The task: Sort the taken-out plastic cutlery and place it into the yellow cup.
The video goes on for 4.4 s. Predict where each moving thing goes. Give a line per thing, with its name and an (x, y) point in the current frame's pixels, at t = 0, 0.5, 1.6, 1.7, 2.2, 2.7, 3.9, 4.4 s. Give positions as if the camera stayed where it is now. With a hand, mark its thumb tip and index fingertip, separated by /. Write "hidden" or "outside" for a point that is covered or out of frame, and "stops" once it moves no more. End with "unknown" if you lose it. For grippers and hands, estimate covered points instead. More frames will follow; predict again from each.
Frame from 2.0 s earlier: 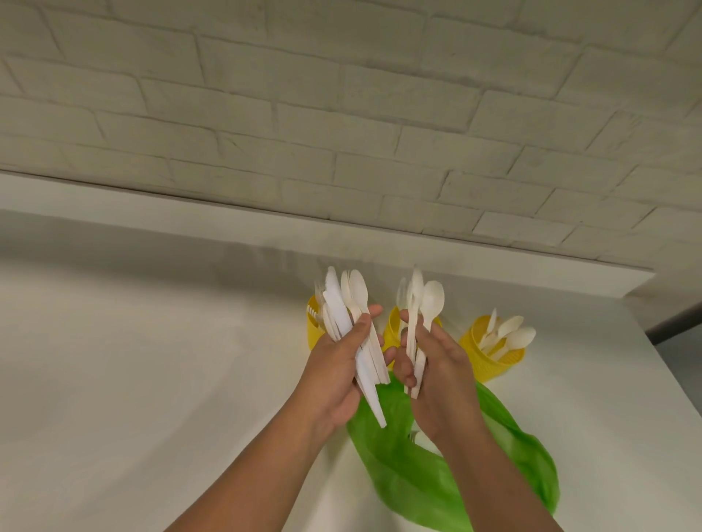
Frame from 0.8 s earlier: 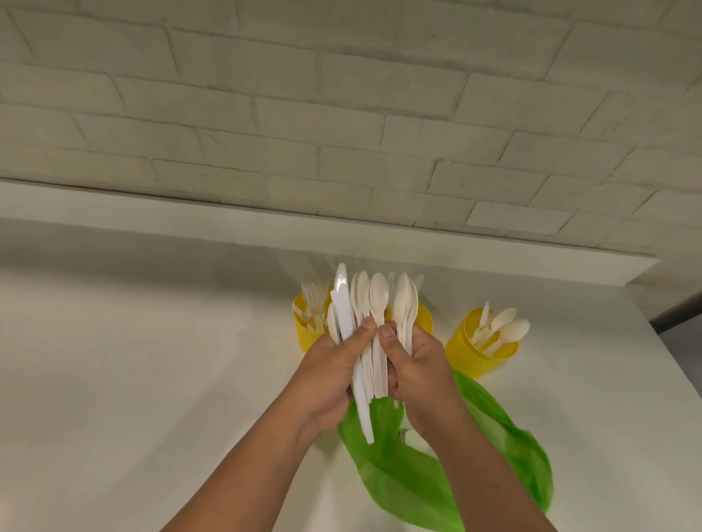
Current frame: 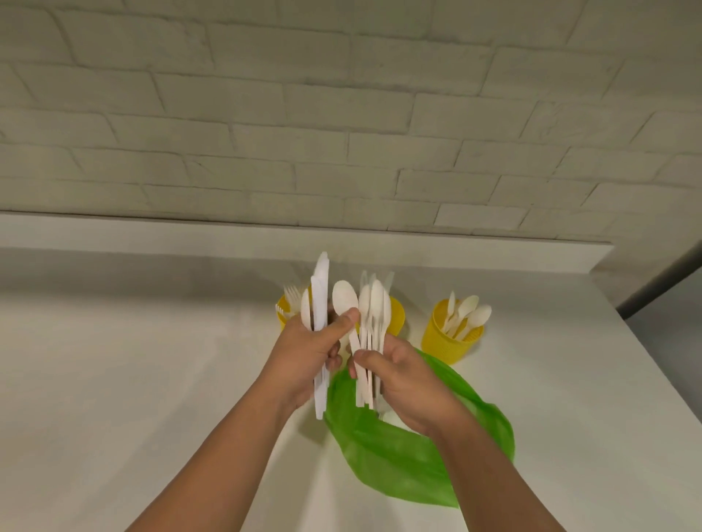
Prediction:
bunch of white plastic knives and spoons: (319, 329) (357, 303) (427, 333) (427, 337) (426, 335) (429, 323) (438, 322) (435, 328)
bunch of white plastic spoons: (371, 335) (448, 357) (530, 265) (535, 266) (528, 279) hidden (594, 326) (594, 326)
left hand: (358, 311)/(354, 319) (402, 293)/(393, 273) (448, 323)/(439, 316) (446, 323)/(438, 318) (442, 317)/(447, 311) (461, 313)/(468, 306) (426, 321)/(427, 336) (416, 312)/(443, 331)
right hand: (354, 350)/(345, 353) (381, 350)/(381, 351) (446, 283)/(453, 286) (447, 283)/(461, 270) (438, 295)/(457, 271) (472, 275)/(468, 261) (428, 286)/(435, 300) (414, 304)/(409, 311)

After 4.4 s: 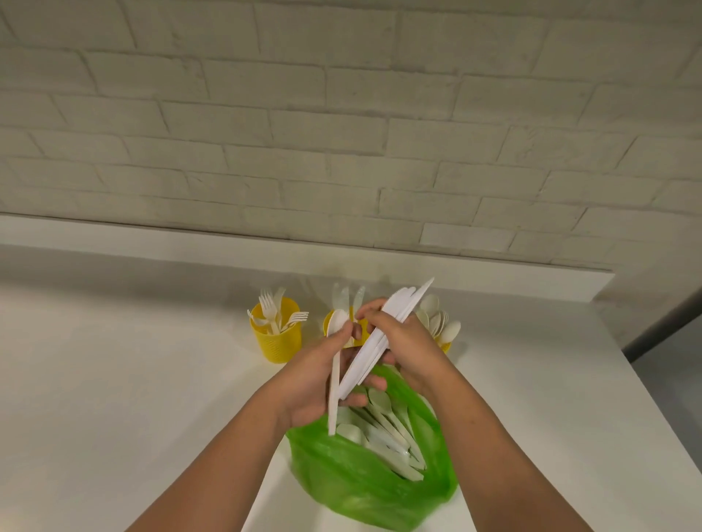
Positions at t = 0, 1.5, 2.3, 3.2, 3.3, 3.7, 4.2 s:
bunch of white plastic knives and spoons: (378, 340) (366, 307) (371, 299) (351, 311) (351, 312) (356, 312) (356, 312)
white plastic spoon: (335, 367) (446, 284) (402, 257) (428, 319) (432, 322) (427, 316) hidden
left hand: (357, 322)/(382, 343) (378, 318)/(363, 336) (384, 306)/(381, 310) (364, 327)/(346, 309) (363, 328)/(343, 306) (351, 343)/(345, 321) (362, 344)/(357, 335)
right hand: (364, 315)/(358, 322) (417, 278)/(420, 271) (380, 274)/(380, 277) (429, 325)/(431, 311) (430, 331)/(440, 307) (423, 363)/(425, 355) (404, 378)/(397, 369)

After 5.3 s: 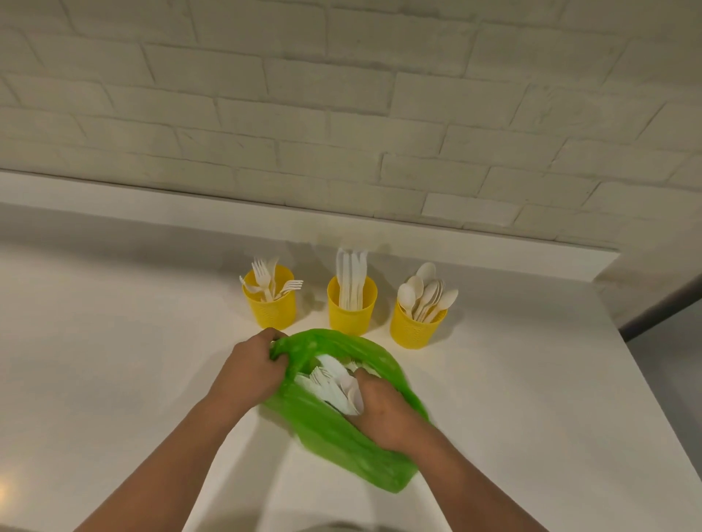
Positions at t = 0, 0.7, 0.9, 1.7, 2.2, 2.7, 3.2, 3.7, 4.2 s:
bunch of white plastic cutlery, mostly knives: (342, 386) (390, 346) (374, 347) (388, 258) (385, 270) (351, 318) (336, 305) (331, 312) (351, 309)
small stack of white plastic spoons: hidden hidden hidden hidden hidden hidden (358, 295) (359, 313) (436, 286)
left hand: (281, 353)/(288, 339) (340, 330)/(324, 291) (373, 280)/(364, 242) (363, 281)/(387, 278) (346, 266)/(372, 276) (354, 280)/(364, 282) (341, 277)/(352, 270) (344, 285)/(345, 279) (360, 294)/(360, 279)
right hand: (333, 415)/(349, 386) (373, 350)/(373, 329) (359, 359)/(363, 340) (362, 241)/(388, 238) (360, 272)/(366, 271) (337, 327)/(327, 301) (359, 301)/(357, 308) (352, 308)/(357, 325) (427, 286)/(431, 282)

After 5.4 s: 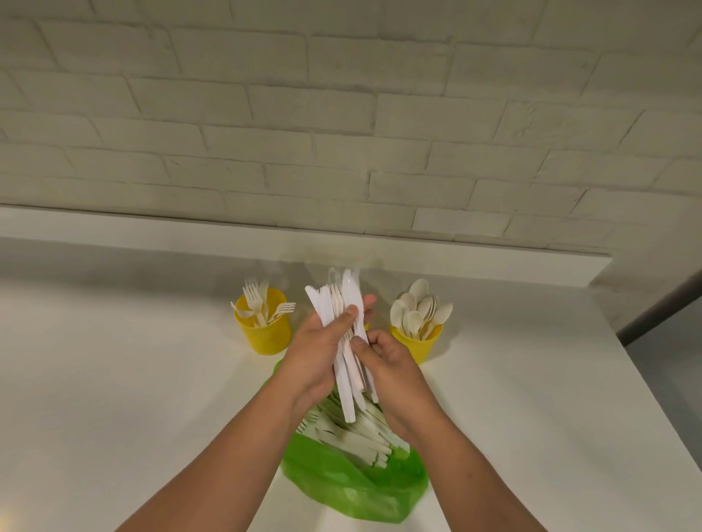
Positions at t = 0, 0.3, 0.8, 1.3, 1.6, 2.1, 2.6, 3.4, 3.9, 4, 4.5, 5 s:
bunch of white plastic cutlery, mostly knives: (347, 338) (349, 335) (369, 313) (341, 339) (337, 344) (346, 343) (362, 338) (357, 329) (422, 268) (412, 280) (369, 306) (351, 322)
stack of white plastic forks: hidden hidden (326, 347) (313, 314) (315, 319) (318, 327) (323, 330) (293, 270) (331, 356) (337, 351) (300, 264) (318, 259)
left hand: (355, 308)/(362, 294) (349, 306)/(359, 297) (334, 297)/(334, 304) (334, 312)/(341, 333) (319, 303)/(352, 322) (345, 335)/(357, 326) (359, 318)/(351, 309) (325, 228)/(325, 243) (361, 317)/(341, 334) (358, 311)/(346, 325) (332, 234)/(335, 217) (344, 252)/(326, 272)
right hand: (355, 340)/(347, 343) (356, 337)/(347, 338) (359, 329)/(361, 338) (327, 356)/(334, 359) (334, 355)/(339, 360) (334, 339)/(336, 345) (350, 330)/(335, 331) (332, 338)/(353, 346) (394, 243)/(402, 283) (387, 254)/(389, 290) (344, 317)/(364, 340) (333, 303)/(332, 319)

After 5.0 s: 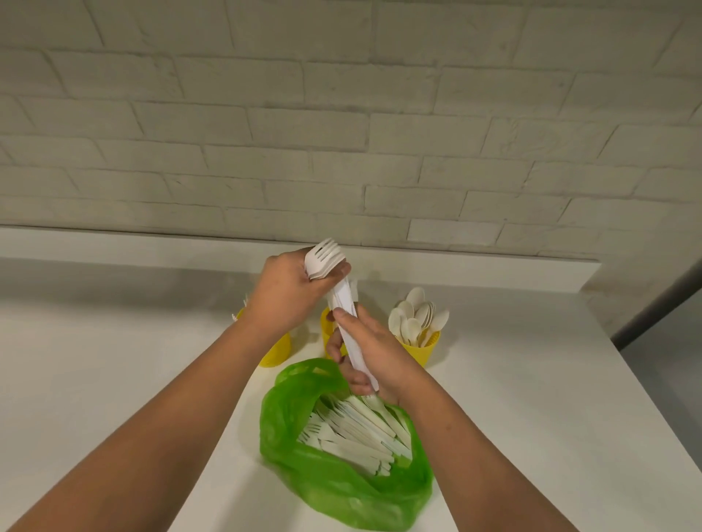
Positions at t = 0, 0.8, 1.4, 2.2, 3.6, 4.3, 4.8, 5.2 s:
bunch of white plastic cutlery, mostly knives: (351, 329) (333, 311) (347, 279) (336, 316) (341, 309) stops
stack of white plastic forks: (318, 269) (284, 269) (315, 236) (257, 330) (244, 294) (253, 314) (264, 322) (263, 317)
left hand: (343, 261)/(326, 282) (331, 254)/(313, 267) (351, 250)/(343, 236) (281, 307)/(270, 307) (256, 272)/(249, 279) (265, 306)/(258, 300) (257, 294)/(262, 289) (260, 298)/(262, 283)
right hand: (334, 311)/(333, 327) (328, 295)/(307, 308) (329, 277)/(339, 287) (325, 317)/(341, 300) (268, 296)/(254, 291) (268, 299)/(268, 300) (277, 317)/(272, 318) (279, 318)/(277, 299)

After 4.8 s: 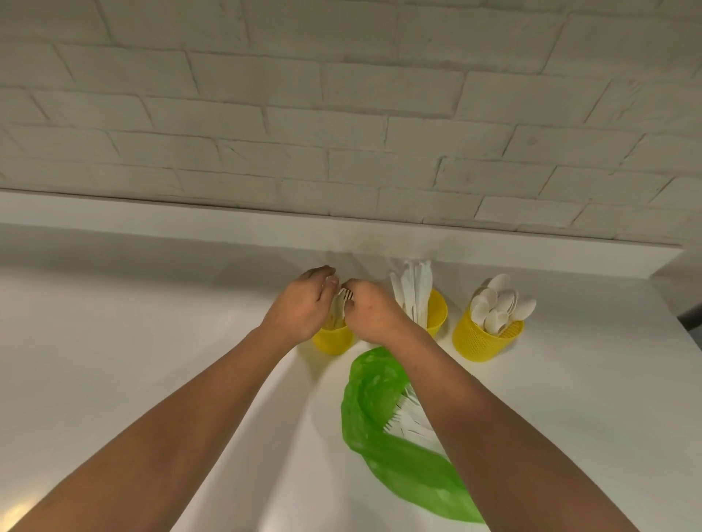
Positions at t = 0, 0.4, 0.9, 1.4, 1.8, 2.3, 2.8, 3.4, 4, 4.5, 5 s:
handful of white plastic forks and spoons: hidden hidden hidden hidden hidden hidden (392, 428) (396, 425) (415, 407) (417, 362) (413, 361)
green plastic bag: (412, 433) (412, 433) (412, 433) (415, 433) (409, 438) (405, 446) (401, 459) (407, 459) (409, 458) (409, 475) (409, 475)
left hand: (332, 277)/(332, 271) (339, 282)/(334, 265) (418, 421)/(418, 406) (378, 463)/(371, 393) (365, 455)/(368, 392) (374, 446)/(364, 386) (370, 451)/(364, 389) (371, 450)/(366, 386) (353, 424)/(350, 380) (403, 337)/(401, 286) (425, 279)/(434, 285)
right hand: (352, 303)/(344, 303) (361, 304)/(354, 283) (441, 411)/(435, 412) (409, 461)/(418, 425) (407, 455)/(414, 403) (403, 469)/(411, 415) (396, 471)/(403, 409) (414, 454)/(412, 413) (432, 430)/(436, 414) (405, 380)/(413, 357) (374, 379)/(389, 382)

